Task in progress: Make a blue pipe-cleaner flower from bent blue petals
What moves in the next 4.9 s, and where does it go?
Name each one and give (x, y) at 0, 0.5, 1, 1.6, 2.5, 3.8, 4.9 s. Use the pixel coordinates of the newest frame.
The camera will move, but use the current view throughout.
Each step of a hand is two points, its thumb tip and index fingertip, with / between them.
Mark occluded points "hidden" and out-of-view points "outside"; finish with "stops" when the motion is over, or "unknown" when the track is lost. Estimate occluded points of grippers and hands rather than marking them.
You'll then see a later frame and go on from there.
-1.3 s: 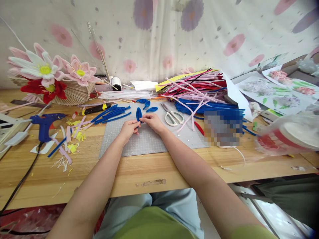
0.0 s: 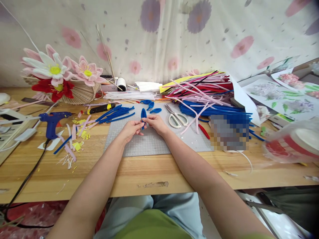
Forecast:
left hand: (147, 123)/(146, 126) (146, 123)/(146, 125) (148, 124)/(147, 127) (145, 126)/(144, 119) (146, 118)/(143, 120) (150, 121)/(150, 126) (146, 120)/(147, 124)

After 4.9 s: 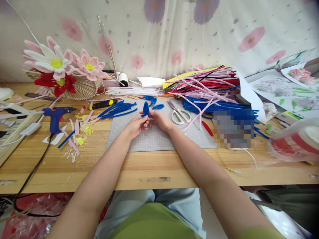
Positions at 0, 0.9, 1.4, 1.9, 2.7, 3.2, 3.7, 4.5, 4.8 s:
left hand: (149, 117)/(149, 120) (148, 121)/(150, 125) (148, 118)/(149, 121) (149, 119)/(148, 122) (146, 118)/(146, 121) (148, 118)/(149, 120) (150, 120)/(151, 121) (153, 127)/(151, 123) (149, 121)/(149, 122)
right hand: (149, 113)/(143, 117) (148, 107)/(147, 112) (149, 114)/(142, 111) (148, 119)/(147, 110) (147, 118)/(150, 114) (145, 116)/(147, 111) (145, 116)/(149, 115) stops

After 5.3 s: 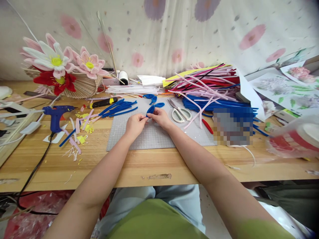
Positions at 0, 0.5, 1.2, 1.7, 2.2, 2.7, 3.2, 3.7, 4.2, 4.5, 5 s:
blue pipe-cleaner petal: (150, 111) (151, 111) (153, 109) (150, 111) (150, 110) (150, 110) (150, 110) (144, 115) (142, 116) (141, 109) (138, 112)
left hand: (148, 118)/(148, 120) (148, 118)/(150, 120) (147, 115)/(146, 113) (151, 119)/(151, 121) (150, 118)/(151, 120) (148, 118)/(151, 120) (150, 117)/(149, 118) (150, 119)/(148, 119) (147, 117)/(143, 117) (143, 109)/(138, 112) (146, 110)/(144, 115)
right hand: (145, 114)/(149, 114) (149, 114)/(150, 115) (149, 109)/(151, 111) (147, 115)/(149, 115) (148, 112)/(150, 115) (148, 114)/(149, 116) (147, 114)/(149, 115) (145, 115)/(149, 114) (147, 116)/(149, 119) (147, 110)/(149, 115) (144, 114)/(147, 119)

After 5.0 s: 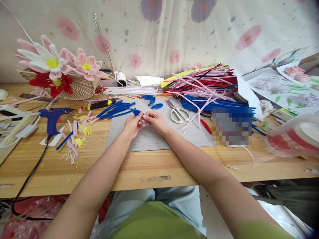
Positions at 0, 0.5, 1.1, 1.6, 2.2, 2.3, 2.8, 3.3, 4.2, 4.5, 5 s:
blue pipe-cleaner petal: (137, 113) (140, 115) (147, 115) (153, 113) (150, 116) (151, 112) (149, 115) (146, 116) (145, 116) (145, 116) (142, 117)
left hand: (144, 111)/(142, 117) (144, 113)/(143, 117) (144, 113)/(141, 115) (155, 121)/(153, 124) (154, 120)/(150, 122) (152, 119)/(150, 120) (148, 120)/(146, 124) (148, 120)/(145, 125) (145, 119)/(143, 124) (145, 117)/(143, 122) (142, 115)/(140, 117)
right hand: (143, 116)/(145, 120) (142, 116)/(144, 120) (151, 109)/(151, 111) (148, 112)/(154, 116) (145, 111)/(150, 117) (146, 113)/(151, 114) (144, 116)/(150, 117) (144, 114)/(146, 120) (140, 113)/(144, 119) (141, 112)/(143, 118) (143, 113)/(144, 118)

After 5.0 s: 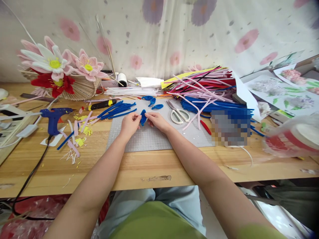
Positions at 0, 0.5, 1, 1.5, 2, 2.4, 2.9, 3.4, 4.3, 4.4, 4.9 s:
left hand: (142, 116)/(140, 118) (143, 117)/(139, 116) (143, 119)/(141, 119) (144, 118)/(142, 117) (143, 119)/(142, 117) (142, 120)/(141, 119) (143, 119)/(143, 118) (143, 117)/(141, 118) (145, 115)/(141, 118) (146, 115)/(142, 119) (140, 108)/(140, 116)
right hand: (144, 113)/(145, 119) (142, 122)/(143, 123) (143, 119)/(143, 121) (144, 118)/(143, 121) (144, 119)/(143, 121) (144, 118)/(144, 121) (143, 119)/(144, 119) (144, 118)/(144, 118) (142, 122)/(143, 125) (142, 121)/(142, 125) (147, 116)/(148, 120)

